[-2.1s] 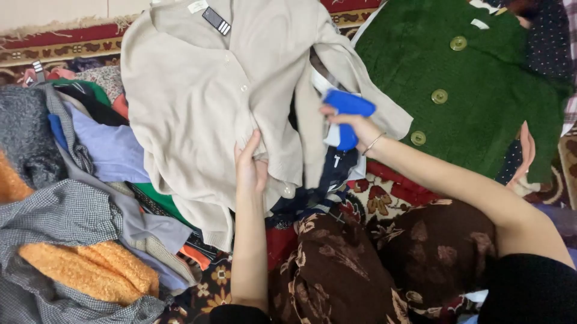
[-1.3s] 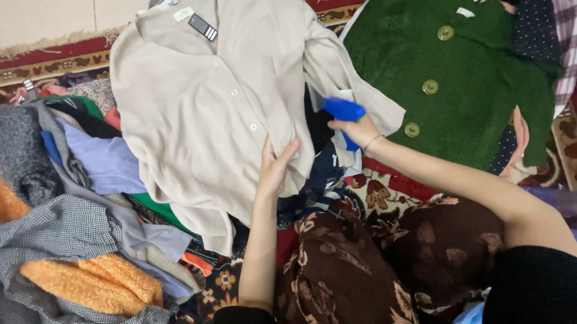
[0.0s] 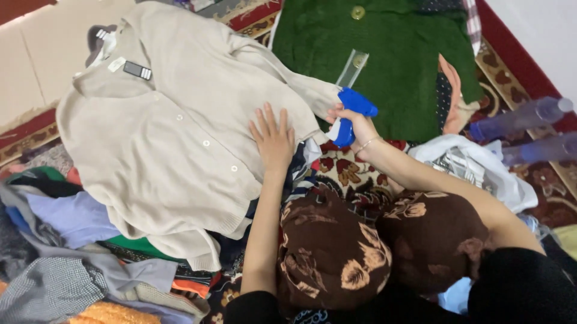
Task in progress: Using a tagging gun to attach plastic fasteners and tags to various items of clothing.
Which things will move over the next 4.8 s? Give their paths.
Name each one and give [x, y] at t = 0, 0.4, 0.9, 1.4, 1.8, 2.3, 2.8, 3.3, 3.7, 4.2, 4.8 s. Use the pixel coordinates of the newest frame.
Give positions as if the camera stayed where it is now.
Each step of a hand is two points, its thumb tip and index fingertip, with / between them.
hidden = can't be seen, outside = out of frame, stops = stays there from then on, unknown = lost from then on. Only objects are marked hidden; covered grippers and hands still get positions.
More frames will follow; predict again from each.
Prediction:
blue tagging gun: [352, 109] [373, 111] [415, 125] [413, 133] [410, 138] [434, 134] [423, 114] [430, 119] [438, 118] [443, 115] [431, 110]
beige button-up cardigan: [185, 128] [184, 134] [190, 140] [194, 138] [177, 142] [187, 133] stops
green knit cardigan: [365, 56] [365, 56] [365, 56] [365, 56] [365, 56] [365, 56] [365, 56] [365, 56] [365, 56] [371, 70] [370, 73]
left hand: [292, 129]/[284, 109] [301, 130]/[290, 111] [336, 130]/[334, 107] [342, 134]/[348, 100] [305, 145]/[303, 146] [329, 133]/[317, 132] [323, 118]/[313, 112] [297, 122]/[293, 118] [307, 102]/[287, 84] [299, 99]/[288, 93] [305, 96]/[290, 94]
right hand: [337, 112]/[337, 105] [354, 111]/[358, 105] [395, 121]/[400, 116] [400, 127]/[402, 124] [398, 132]/[399, 128] [423, 126]/[426, 125] [405, 117]/[428, 108] [413, 117]/[417, 118] [421, 118]/[428, 120] [430, 109]/[435, 113] [416, 102]/[422, 108]

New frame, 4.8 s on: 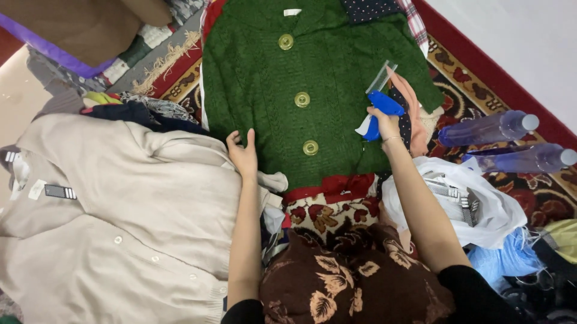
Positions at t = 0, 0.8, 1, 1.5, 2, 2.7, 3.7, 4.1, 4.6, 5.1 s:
blue tagging gun: [381, 108] [376, 81] [380, 70] [386, 53] [414, 63] [436, 132] [399, 124] [369, 111] [377, 108] [414, 122]
green knit cardigan: [304, 95] [303, 98] [304, 96] [305, 92] [311, 93] [317, 121] [317, 140] [317, 132] [318, 136] [327, 143]
left hand: [252, 131]/[237, 133] [248, 112]/[234, 114] [247, 104]/[232, 111] [236, 101]/[227, 100] [232, 92]/[222, 105] [242, 159]/[233, 154] [292, 153]/[282, 130] [281, 158]/[260, 133] [270, 127]/[255, 122] [266, 128]/[254, 124]
right hand: [363, 104]/[373, 107] [361, 90]/[376, 85] [361, 77]/[379, 74] [372, 57]/[375, 60] [403, 55]/[404, 61] [414, 127]/[422, 125] [375, 131]/[385, 114] [362, 123]/[368, 113] [363, 116]/[376, 104] [395, 129]/[398, 118]

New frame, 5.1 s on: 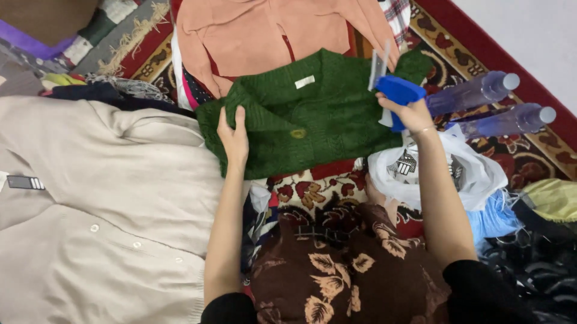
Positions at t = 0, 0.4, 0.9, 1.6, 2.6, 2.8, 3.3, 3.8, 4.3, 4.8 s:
blue tagging gun: [398, 94] [404, 135] [358, 110] [337, 116] [338, 116] [337, 116] [338, 118] [337, 117] [337, 117] [329, 119]
green knit cardigan: [308, 120] [314, 135] [313, 139] stops
left hand: [245, 106]/[232, 102] [266, 156]/[255, 130] [311, 129]/[307, 119] [307, 131]/[304, 127] [308, 132]/[304, 130] [309, 133]/[304, 131] [306, 132]/[307, 133] stops
right hand: [378, 102]/[382, 91] [388, 146]/[395, 132] [340, 118]/[342, 111] [321, 120]/[325, 118] [322, 121]/[325, 119] [322, 121]/[325, 118] [323, 122]/[325, 120] [322, 122]/[324, 120] [322, 122]/[324, 120] [312, 127]/[314, 121]

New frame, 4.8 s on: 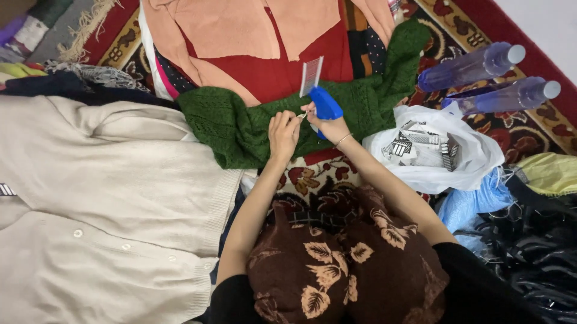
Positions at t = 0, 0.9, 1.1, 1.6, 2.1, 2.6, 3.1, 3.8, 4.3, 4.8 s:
blue tagging gun: [325, 105] [320, 103] [322, 101] [325, 101] [325, 101] [325, 101] [342, 99] [341, 103] [399, 129] [462, 178]
green knit cardigan: [304, 127] [304, 127] [303, 126] [304, 127] [304, 128] [305, 128] [302, 125] [301, 126] [303, 131] [313, 136]
left hand: [298, 118]/[299, 123] [302, 118]/[300, 122] [303, 118]/[299, 119] [306, 119]/[302, 117] [306, 120]/[302, 119] [305, 120]/[302, 119] [296, 112]/[292, 108] [291, 115]/[287, 108] [289, 121]/[288, 112] [377, 146]/[385, 141]
right hand: [307, 115]/[308, 108] [304, 114]/[304, 108] [306, 113]/[307, 105] [307, 112]/[309, 106] [307, 112]/[309, 107] [308, 111]/[310, 107] [319, 100]/[327, 98] [318, 105]/[324, 101] [382, 125]/[386, 119] [446, 162]/[452, 162]

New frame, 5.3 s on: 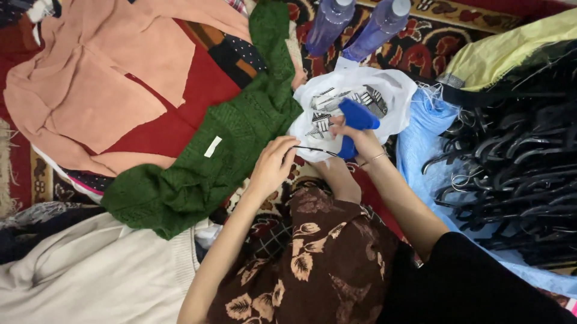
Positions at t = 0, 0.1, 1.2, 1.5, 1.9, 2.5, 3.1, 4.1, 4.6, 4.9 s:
blue tagging gun: [357, 120] [350, 126] [365, 129] [365, 136] [347, 148] [358, 141] [353, 138] [320, 142] [324, 140] [322, 144]
black-and-white striped hang tag: hidden hidden [328, 124] [321, 129] [301, 139] [297, 144] [287, 144] [278, 138] [283, 146] [284, 151]
left hand: [295, 151]/[301, 143] [294, 151]/[301, 144] [298, 152]/[303, 147] [304, 151]/[306, 144] [297, 141]/[299, 140] [298, 142]/[296, 141] [282, 139]/[279, 128] [267, 130]/[278, 125] [270, 141]/[280, 130] [270, 146]/[276, 133]
right hand: [334, 132]/[336, 122] [332, 135]/[333, 122] [340, 141]/[350, 122] [345, 138]/[339, 129] [321, 162]/[324, 146] [335, 148]/[340, 129] [335, 136]/[328, 130] [308, 145]/[295, 149] [311, 145]/[298, 148] [307, 152]/[295, 154]

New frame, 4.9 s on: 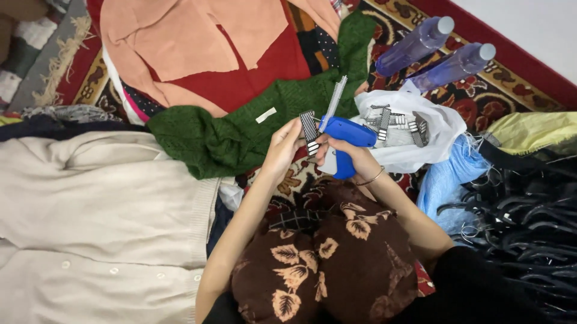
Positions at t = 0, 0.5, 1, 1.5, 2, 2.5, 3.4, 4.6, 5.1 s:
blue tagging gun: [346, 139] [342, 140] [339, 144] [334, 147] [326, 144] [313, 139] [300, 132] [301, 124] [301, 125]
green knit cardigan: [262, 128] [262, 128] [262, 128] [262, 128] [262, 128] [262, 128] [262, 128] [260, 115] [266, 118]
black-and-white striped hang tag: [310, 132] [306, 133] [304, 138] [298, 140] [291, 141] [283, 140] [277, 132] [281, 123] [280, 125]
left hand: [300, 122]/[309, 114] [297, 128]/[305, 116] [295, 133]/[303, 119] [303, 139]/[302, 122] [290, 142]/[288, 125] [285, 142]/[281, 124] [280, 135]/[282, 124] [259, 109]/[260, 98] [266, 117]/[263, 103]
right hand: [330, 139]/[318, 139] [325, 141]/[314, 136] [319, 147]/[309, 141] [313, 149]/[306, 146] [308, 147]/[302, 150] [295, 143]/[292, 145] [271, 138]/[285, 130] [294, 119]/[286, 134] [293, 121]/[284, 138]

